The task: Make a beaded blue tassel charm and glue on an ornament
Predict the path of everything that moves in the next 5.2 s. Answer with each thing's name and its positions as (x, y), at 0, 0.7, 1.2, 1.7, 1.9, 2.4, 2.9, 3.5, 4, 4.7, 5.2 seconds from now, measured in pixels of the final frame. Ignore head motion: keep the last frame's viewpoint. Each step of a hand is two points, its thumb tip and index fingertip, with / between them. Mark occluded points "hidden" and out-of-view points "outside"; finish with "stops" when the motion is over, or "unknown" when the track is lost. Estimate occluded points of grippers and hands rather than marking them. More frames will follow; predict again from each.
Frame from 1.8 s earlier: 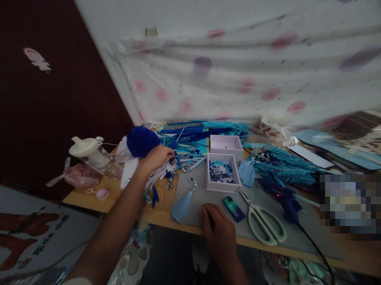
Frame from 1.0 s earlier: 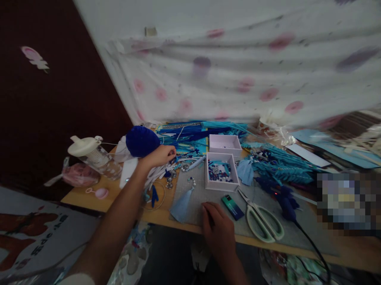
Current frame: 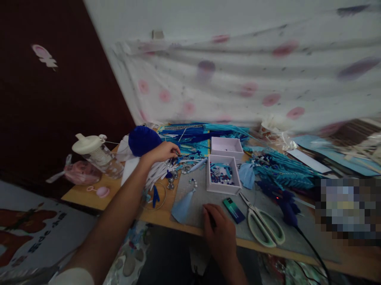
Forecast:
light blue tassel with beaded thread: (183, 204) (183, 204) (183, 204) (183, 205) (182, 208) (177, 208) (176, 208) (183, 205) stops
left hand: (177, 156)/(180, 156) (180, 154)/(184, 152) (180, 150)/(185, 148) (196, 161)/(198, 157) (201, 173)/(203, 169) (210, 189)/(210, 186) (213, 187)/(214, 184) (177, 188)/(177, 188) (169, 187)/(170, 189) (175, 185)/(175, 186) (177, 185)/(173, 186)
right hand: (205, 209)/(201, 207) (205, 209)/(201, 207) (205, 208)/(201, 207) (202, 204)/(202, 199) (192, 202)/(197, 191) (205, 212)/(206, 210) (213, 207)/(210, 197) (227, 208)/(222, 208) (224, 204)/(221, 203) (220, 210)/(216, 206) (220, 210)/(215, 207)

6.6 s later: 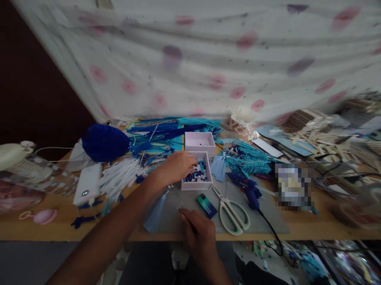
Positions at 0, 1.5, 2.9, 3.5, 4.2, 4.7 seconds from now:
left hand: (192, 169)/(195, 168) (190, 170)/(197, 176) (193, 160)/(199, 161) (197, 158)/(200, 163) (181, 156)/(184, 156) (188, 164)/(190, 168)

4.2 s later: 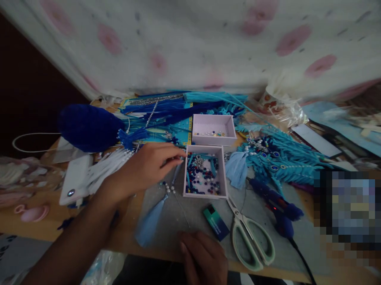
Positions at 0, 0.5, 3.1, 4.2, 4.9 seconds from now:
white square box of beads: (205, 172) (205, 172) (206, 179) (205, 173) (205, 173)
left hand: (182, 161)/(187, 159) (195, 163)/(196, 169) (185, 185)/(190, 166) (186, 178)/(187, 164) (164, 134)/(166, 137)

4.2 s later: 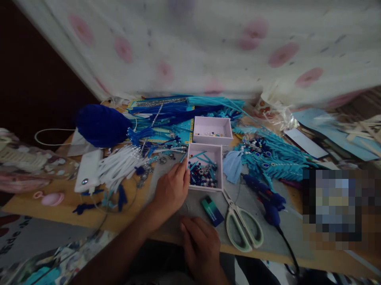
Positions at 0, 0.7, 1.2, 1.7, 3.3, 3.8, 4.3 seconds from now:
left hand: (187, 170)/(189, 160) (169, 132)/(171, 135) (194, 121)/(193, 120) (195, 130)/(196, 131) (196, 125)/(208, 120) (196, 129)/(208, 123) (199, 123)/(203, 120)

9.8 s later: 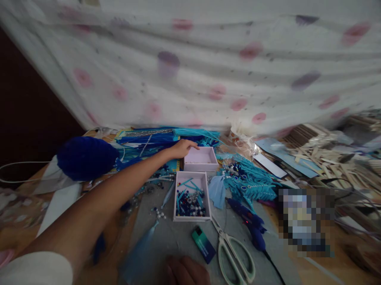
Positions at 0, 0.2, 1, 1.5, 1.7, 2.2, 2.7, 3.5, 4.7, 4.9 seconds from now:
left hand: (188, 148)/(199, 149) (184, 143)/(192, 142) (119, 230)/(128, 218) (115, 237)/(128, 226) (121, 235)/(128, 222) (113, 236)/(129, 223) (126, 226)/(134, 214) (104, 203)/(114, 196) (149, 198)/(156, 194) (155, 197)/(161, 194)

